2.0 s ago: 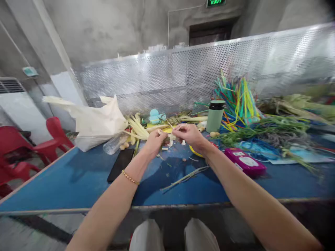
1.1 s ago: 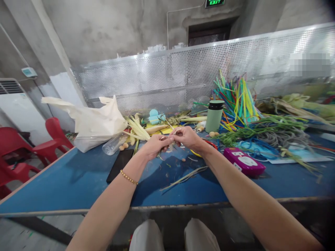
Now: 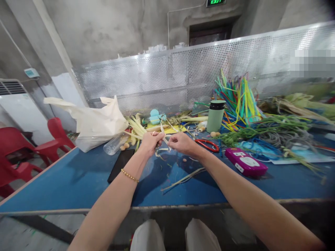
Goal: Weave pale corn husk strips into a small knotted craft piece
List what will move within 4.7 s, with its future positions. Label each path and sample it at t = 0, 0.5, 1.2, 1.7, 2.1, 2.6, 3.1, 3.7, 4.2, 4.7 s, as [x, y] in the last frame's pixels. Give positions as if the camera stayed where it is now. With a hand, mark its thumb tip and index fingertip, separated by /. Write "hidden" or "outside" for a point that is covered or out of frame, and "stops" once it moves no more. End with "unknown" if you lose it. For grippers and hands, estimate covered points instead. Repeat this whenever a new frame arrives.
pale woven corn husk piece: [164, 137] [161, 136] [170, 141] [170, 140] [168, 139] [166, 139] [169, 140] [171, 141] [173, 140] [172, 138]
left hand: [167, 134]/[161, 139] [164, 132]/[159, 136] [176, 136]/[168, 142] [177, 140]/[171, 142] [171, 137]/[165, 140] [172, 136]/[164, 141] [176, 138]/[168, 143] [178, 142]/[170, 146] [177, 140]/[173, 144] [174, 137]/[169, 139]
right hand: [170, 145]/[171, 149] [171, 145]/[173, 150] [169, 133]/[172, 137] [169, 132]/[171, 135] [172, 137]/[178, 143] [174, 135]/[180, 140] [170, 135]/[174, 139] [170, 135]/[173, 139] [171, 134]/[174, 138] [168, 136]/[172, 141]

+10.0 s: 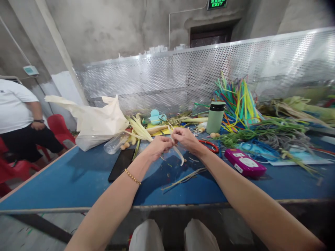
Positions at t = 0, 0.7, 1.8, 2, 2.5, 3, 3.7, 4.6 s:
pale woven corn husk piece: [173, 141] [166, 134] [169, 133] [168, 134] [166, 134] [167, 134] [165, 134] [163, 136]
left hand: [177, 146]/[171, 148] [170, 133]/[168, 136] [172, 135]/[169, 137] [172, 134]/[167, 138] [171, 134]/[166, 138] [169, 135]/[167, 137] [170, 132]/[167, 132] [169, 133]/[166, 133]
right hand: [173, 137]/[174, 140] [168, 135]/[168, 139] [169, 135]/[170, 137] [168, 136]/[169, 139] [167, 137]/[170, 140] [168, 136]/[170, 140] [166, 138]/[170, 143] [165, 142]/[166, 147]

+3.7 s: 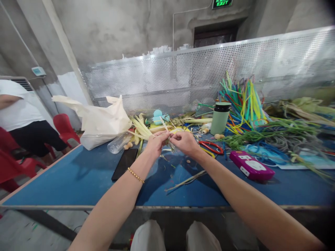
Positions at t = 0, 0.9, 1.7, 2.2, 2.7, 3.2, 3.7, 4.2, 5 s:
pale woven corn husk piece: [169, 135] [166, 136] [165, 137] [165, 137] [173, 138] [174, 139] [174, 140] [171, 136] [170, 136]
left hand: [173, 133]/[170, 133] [172, 134]/[169, 134] [171, 134]/[167, 133] [172, 134]/[169, 134] [176, 140]/[174, 136] [175, 137]/[173, 139] [175, 139]/[172, 139] [173, 132]/[172, 137] [173, 139]/[168, 143]
right hand: [169, 139]/[174, 144] [168, 142]/[170, 148] [167, 144]/[168, 149] [166, 143]/[170, 149] [173, 132]/[176, 137] [173, 133]/[174, 138] [173, 133]/[175, 138] [171, 136]/[173, 141] [173, 137]/[174, 142]

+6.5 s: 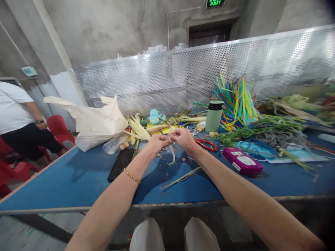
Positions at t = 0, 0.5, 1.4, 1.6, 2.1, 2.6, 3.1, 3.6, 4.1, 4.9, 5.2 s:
pale woven corn husk piece: [170, 140] [167, 139] [165, 133] [165, 133] [166, 134] [164, 134] [163, 135] [163, 134] [162, 135] [164, 133] [164, 133]
left hand: [176, 141]/[170, 145] [170, 137]/[169, 137] [168, 133]/[164, 132] [168, 134]/[165, 133] [170, 134]/[169, 135] [169, 135]/[165, 138] [168, 134]/[165, 135] [165, 131]/[161, 135] [168, 132]/[165, 135] [169, 129]/[166, 135] [169, 132]/[165, 137]
right hand: [167, 134]/[171, 139] [175, 126]/[174, 129] [165, 135]/[169, 139] [164, 135]/[168, 139] [166, 136]/[170, 138] [164, 138]/[167, 140] [162, 139]/[166, 140] [162, 136]/[166, 140] [161, 138]/[164, 141] [165, 129]/[170, 134] [167, 128]/[170, 135]

